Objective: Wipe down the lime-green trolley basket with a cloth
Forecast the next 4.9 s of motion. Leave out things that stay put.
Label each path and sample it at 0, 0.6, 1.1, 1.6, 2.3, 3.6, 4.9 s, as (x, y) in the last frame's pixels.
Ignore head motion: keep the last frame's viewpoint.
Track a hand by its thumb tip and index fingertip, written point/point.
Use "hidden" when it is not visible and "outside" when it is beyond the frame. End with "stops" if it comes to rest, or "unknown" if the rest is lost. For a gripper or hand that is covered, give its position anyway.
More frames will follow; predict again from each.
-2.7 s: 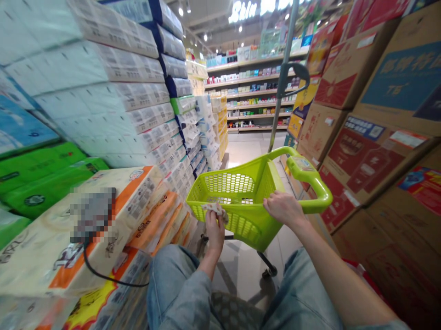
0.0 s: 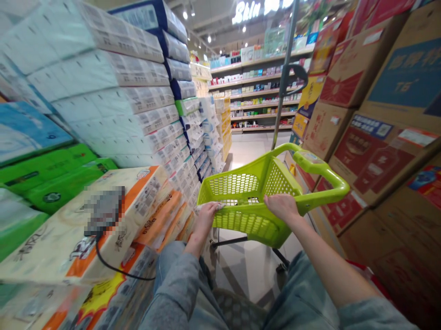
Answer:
pale patterned cloth: (214, 207) (229, 211) (204, 207) (198, 203) (221, 213) (226, 214) (201, 209)
left hand: (219, 210)/(224, 206) (241, 216)/(246, 204) (205, 215)/(209, 208) (199, 205)/(202, 201) (239, 211)/(242, 210) (224, 217)/(223, 222) (209, 214)/(211, 209)
right hand: (266, 196)/(273, 205) (272, 197)/(279, 205) (268, 197)/(277, 206) (267, 198)/(276, 205) (272, 197)/(279, 205) (261, 200)/(267, 207) (241, 209)/(254, 212)

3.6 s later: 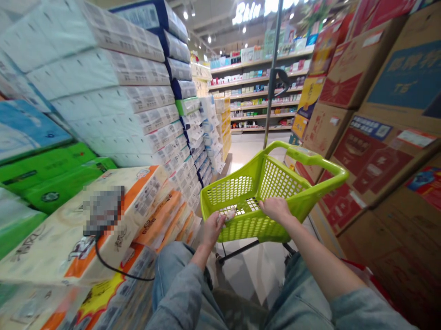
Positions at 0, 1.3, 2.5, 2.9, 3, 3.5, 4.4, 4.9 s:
pale patterned cloth: (226, 214) (201, 209) (213, 227) (217, 232) (216, 232) (215, 226) (214, 217) (221, 230)
left hand: (223, 217)/(223, 222) (209, 214)/(211, 209) unknown
right hand: (261, 200)/(267, 207) (241, 209)/(254, 213) (240, 210)/(251, 213) (240, 209)/(251, 212) (240, 208)/(251, 211) (240, 208)/(251, 212) (245, 210)/(256, 213) (250, 207)/(261, 212)

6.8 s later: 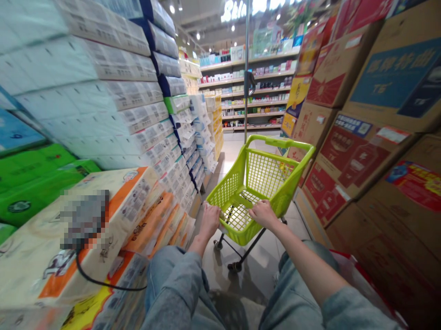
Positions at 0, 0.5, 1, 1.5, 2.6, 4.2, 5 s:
pale patterned cloth: (209, 208) (228, 224) (224, 222) (216, 218) (208, 209) hidden (219, 206)
left hand: (219, 210)/(222, 213) (245, 238)/(252, 225) (234, 229)/(237, 226) (216, 214)/(219, 213) (204, 213)/(204, 207) unknown
right hand: (250, 209)/(254, 218) (253, 207)/(258, 216) (249, 209)/(254, 221) (249, 209)/(255, 219) (240, 230)/(252, 236) (244, 230)/(256, 236) (252, 231)/(262, 232)

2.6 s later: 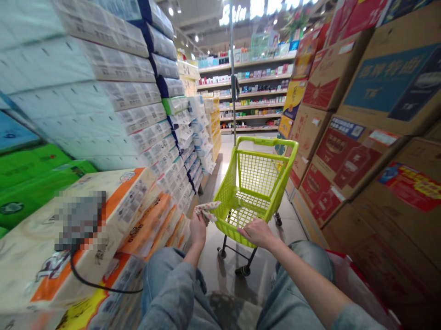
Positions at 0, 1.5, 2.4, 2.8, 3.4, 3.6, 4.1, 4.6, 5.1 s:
lime-green shopping trolley: (249, 194) (250, 195) (246, 195) (240, 194) (235, 196) stops
pale patterned cloth: (206, 210) hidden (217, 207) (215, 209) (211, 200) (213, 205) (217, 213) (215, 200) (221, 220)
right hand: (238, 231)/(249, 236) (242, 231)/(254, 236) (249, 232)/(260, 232) (238, 230)/(247, 228) (234, 233)/(246, 234) (234, 234)/(246, 234) (235, 235)/(247, 235) (237, 234)/(249, 234) (239, 232)/(252, 233)

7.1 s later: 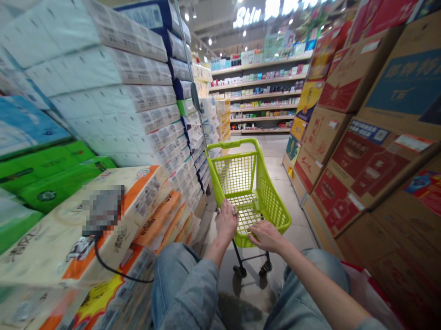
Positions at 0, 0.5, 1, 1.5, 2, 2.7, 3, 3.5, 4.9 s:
pale patterned cloth: (231, 212) (230, 201) (228, 202) (226, 203) (247, 222) (241, 213) (233, 206) (248, 218) (220, 198)
left hand: (236, 212)/(232, 202) (235, 202)/(232, 193) unknown
right hand: (247, 234)/(252, 236) (243, 237)/(252, 240) (253, 235)/(261, 240) (255, 234)/(261, 242) (263, 226)/(268, 236) (257, 226)/(267, 235) (259, 231)/(270, 239) (261, 234)/(270, 239) (261, 226)/(267, 226)

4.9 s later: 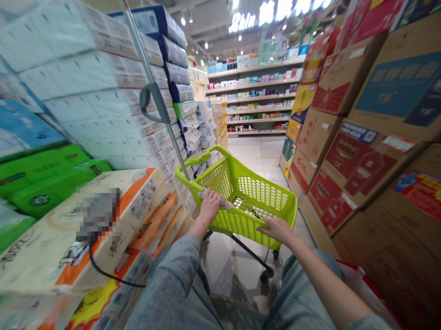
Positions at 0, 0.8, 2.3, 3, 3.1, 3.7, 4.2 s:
pale patterned cloth: (216, 200) (210, 200) (206, 199) (202, 197) (201, 196) (201, 196) (206, 205)
left hand: (221, 201)/(222, 201) (215, 202)/(217, 197) (208, 202)/(209, 194) (200, 199)/(202, 189) (199, 199)/(201, 188) (198, 198)/(199, 187) (200, 213)/(196, 203)
right hand: (257, 227)/(264, 227) (257, 226)/(266, 228) (257, 226)/(267, 227) (245, 221)/(253, 223) stops

